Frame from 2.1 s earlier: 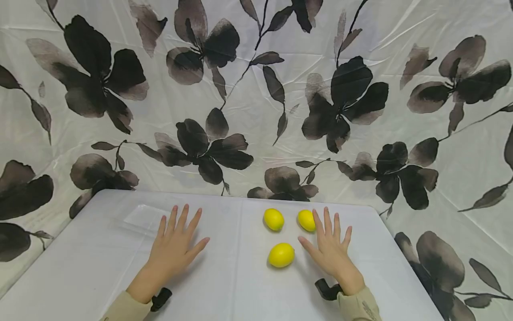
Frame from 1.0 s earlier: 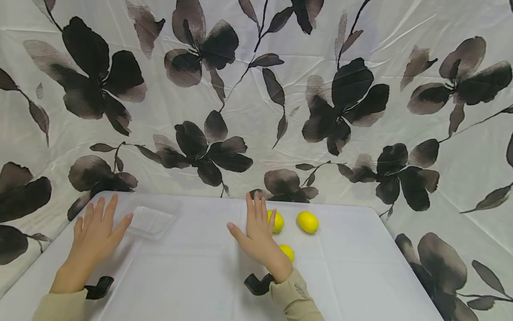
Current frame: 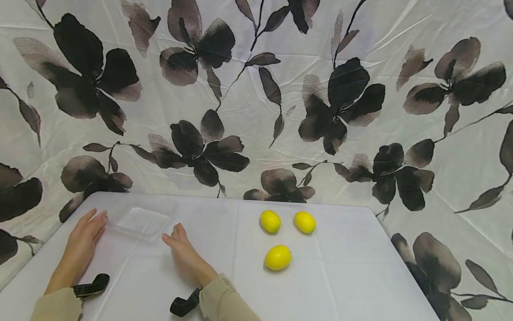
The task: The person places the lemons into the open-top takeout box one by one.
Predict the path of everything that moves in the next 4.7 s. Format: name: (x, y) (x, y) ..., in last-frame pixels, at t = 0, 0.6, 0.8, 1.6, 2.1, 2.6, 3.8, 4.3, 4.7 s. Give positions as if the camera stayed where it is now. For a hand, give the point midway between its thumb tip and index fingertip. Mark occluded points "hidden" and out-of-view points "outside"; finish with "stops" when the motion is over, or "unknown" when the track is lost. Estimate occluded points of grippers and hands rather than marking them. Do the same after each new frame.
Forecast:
clear plastic takeout box: (142, 219) (145, 218) (148, 219) (170, 226) (186, 233) (206, 240) (229, 249) stops
left hand: (95, 211) (105, 214) (108, 214) (136, 215) (153, 212) (183, 212) (198, 208) (205, 226) (210, 241)
right hand: (166, 229) (162, 229) (164, 228) (189, 235) (201, 245) (214, 257) (235, 280) (281, 245) (273, 247)

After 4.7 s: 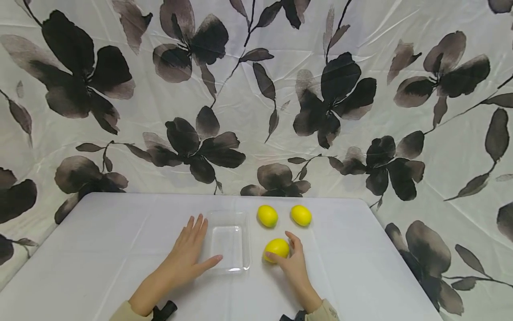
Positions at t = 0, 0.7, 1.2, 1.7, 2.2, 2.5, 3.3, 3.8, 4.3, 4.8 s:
yellow lemon: (277, 251) (274, 250) (272, 249) (273, 236) (254, 212) (236, 211) (219, 227) stops
right hand: (269, 240) (264, 245) (260, 242) (261, 230) (243, 208) (226, 209) (213, 228) (220, 222) stops

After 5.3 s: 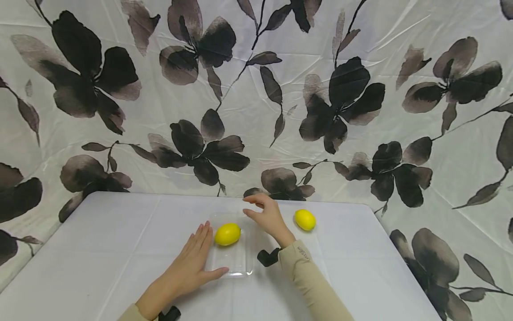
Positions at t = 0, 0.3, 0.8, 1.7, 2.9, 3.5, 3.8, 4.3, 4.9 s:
yellow lemon: (271, 220) (271, 220) (271, 220) (272, 224) (246, 239) (239, 242) (239, 243) (236, 249) (234, 250)
right hand: (237, 204) (257, 197) (260, 212) (260, 220) (235, 237) (227, 243) (227, 244) (225, 250) (223, 249)

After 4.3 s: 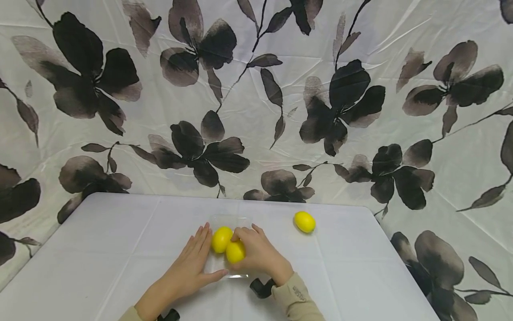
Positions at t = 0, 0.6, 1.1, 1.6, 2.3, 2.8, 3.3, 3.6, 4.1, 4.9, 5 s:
yellow lemon: (305, 222) (305, 222) (305, 222) (305, 222) (305, 222) (303, 224) (303, 223) (299, 217) (276, 214) (229, 245) (225, 249)
right hand: (224, 252) (222, 251) (220, 251) (242, 229) (298, 210) (294, 219) (293, 217) (290, 213) (267, 211) (218, 240) (215, 245)

